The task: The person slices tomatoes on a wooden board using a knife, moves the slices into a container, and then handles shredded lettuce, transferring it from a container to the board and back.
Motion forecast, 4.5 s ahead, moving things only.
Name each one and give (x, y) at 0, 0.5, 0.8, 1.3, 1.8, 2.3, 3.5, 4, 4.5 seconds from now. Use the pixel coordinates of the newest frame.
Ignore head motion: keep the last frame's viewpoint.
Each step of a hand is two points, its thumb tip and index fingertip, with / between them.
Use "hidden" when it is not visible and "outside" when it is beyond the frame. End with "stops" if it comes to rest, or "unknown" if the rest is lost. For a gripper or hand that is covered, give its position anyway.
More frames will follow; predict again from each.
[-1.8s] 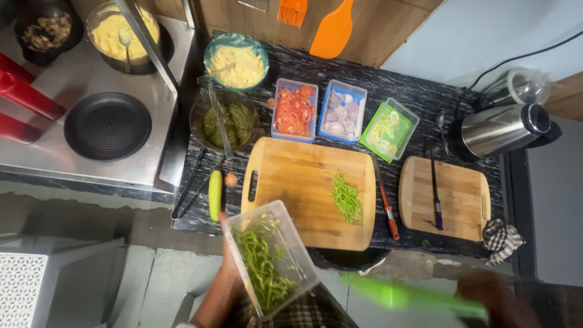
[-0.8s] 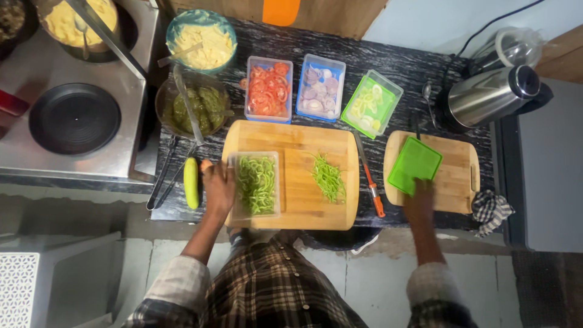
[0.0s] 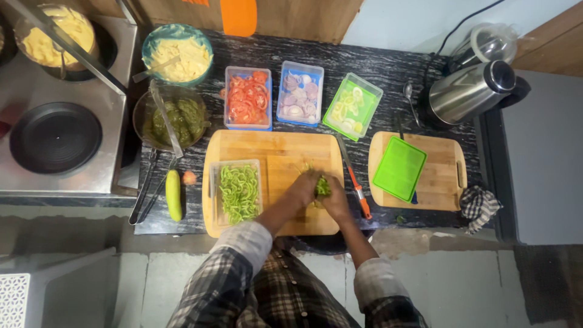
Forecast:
pile of shredded green vegetable: (322, 186) (268, 184) (241, 202) (222, 197) (219, 202) (219, 202) hidden hidden hidden
left hand: (315, 193)/(321, 171) (265, 197)/(265, 177) (239, 210)/(241, 186) (214, 194)/(217, 174) (191, 196)/(191, 178) (225, 203)/(233, 186) (300, 200)/(302, 182) (316, 203)/(310, 188) (318, 253)/(321, 247)
right hand: (316, 197)/(322, 174) (269, 195)/(270, 174) (248, 211)/(244, 190) (241, 206)/(237, 176) (244, 195)/(238, 181) (264, 186)/(256, 182) (330, 250)/(324, 249) (325, 237)/(312, 238) (321, 239)/(315, 235)

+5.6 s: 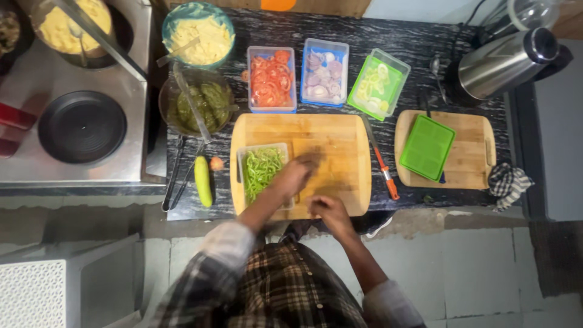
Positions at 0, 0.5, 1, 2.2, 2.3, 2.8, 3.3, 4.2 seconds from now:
left hand: (309, 172)/(315, 168) (329, 192)/(333, 184) (322, 227)/(328, 219) (302, 224)/(306, 220) (281, 209)/(286, 205) (284, 198)/(292, 187) (316, 219)/(320, 205) (253, 206)/(257, 199)
right hand: (310, 207)/(307, 202) (350, 247)/(345, 243) (342, 222)/(339, 216) (334, 223)/(331, 212) (334, 223)/(329, 213) (330, 228)/(325, 221) (364, 216)/(363, 215) (321, 193)/(322, 191)

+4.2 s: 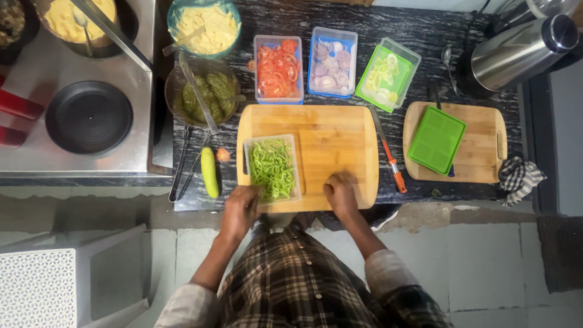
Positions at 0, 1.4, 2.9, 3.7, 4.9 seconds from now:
clear plastic container of green shreds: (272, 169) (279, 169) (340, 178) stops
green plastic lid: (436, 139) (440, 136) (359, 184) (348, 179) (345, 176)
left hand: (257, 197)/(261, 190) (259, 184)/(254, 181) (330, 187)/(322, 177) (323, 180)/(320, 166) (324, 161)/(317, 157)
right hand: (327, 185)/(327, 183) (421, 167)/(427, 155) (377, 206)/(383, 196) (368, 205)/(366, 202) (363, 177)/(363, 178)

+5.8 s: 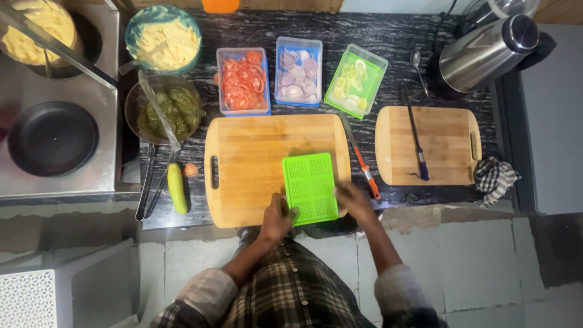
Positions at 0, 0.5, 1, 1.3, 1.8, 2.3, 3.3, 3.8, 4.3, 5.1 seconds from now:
clear plastic container of green shreds: (311, 189) (311, 186) (310, 186) (346, 184) (455, 144) (444, 134) stops
green plastic lid: (311, 189) (311, 187) (312, 187) (349, 183) (463, 140) (448, 134) stops
orange-handled knife: (361, 159) (361, 159) (361, 159) (361, 159) (361, 159) (361, 159) (244, 209) (361, 203) (229, 198) (244, 183)
left hand: (296, 209)/(285, 201) (297, 207)/(285, 204) (295, 205)/(285, 204) (322, 208)/(319, 202) (291, 221)/(289, 213) (281, 218)/(279, 212) (205, 236)/(206, 226) (197, 239)/(198, 229) (191, 239)/(193, 228) (186, 240)/(188, 229)
right hand: (336, 190)/(336, 188) (325, 154)/(327, 153) (331, 201)/(335, 201) (374, 196)/(373, 197) (466, 168)/(466, 166) (387, 217)/(388, 214) (269, 236)/(272, 233) (353, 227)/(359, 226) (255, 226)/(256, 218) (261, 209)/(264, 202)

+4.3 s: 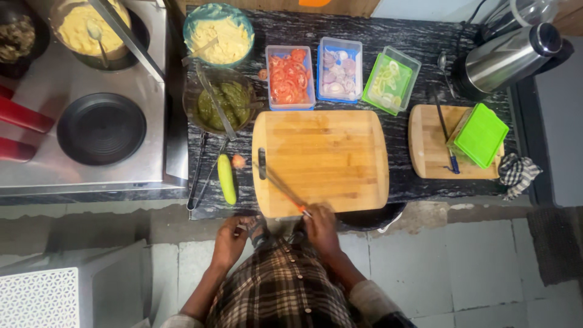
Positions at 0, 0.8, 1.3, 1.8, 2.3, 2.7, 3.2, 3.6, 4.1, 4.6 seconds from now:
orange-handled knife: (285, 190) (302, 174) (412, 180) (324, 154) (356, 169) (418, 188) (400, 192) (407, 191) (403, 186) (407, 184)
right hand: (309, 217)/(310, 209) (314, 201)/(316, 195) (388, 203)/(391, 205) (321, 185)/(323, 181) (351, 206)/(355, 198) (390, 215)/(392, 218) (382, 216)/(385, 216) (387, 215)/(390, 215) (389, 215)/(392, 214) (391, 212)/(395, 211)

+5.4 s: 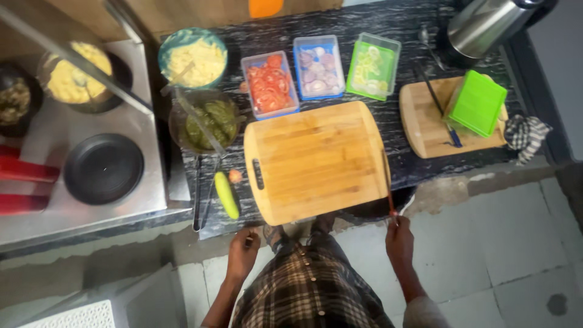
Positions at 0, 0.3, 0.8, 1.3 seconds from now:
orange-handled knife: (389, 189) (377, 194) (288, 190) (308, 183)
left hand: (256, 240)/(254, 231) (243, 230)/(243, 215) (230, 228)/(226, 217) (226, 217)/(220, 206)
right hand: (394, 221)/(399, 217) (377, 226)/(382, 220) (308, 203)/(307, 198) (327, 213)/(328, 206)

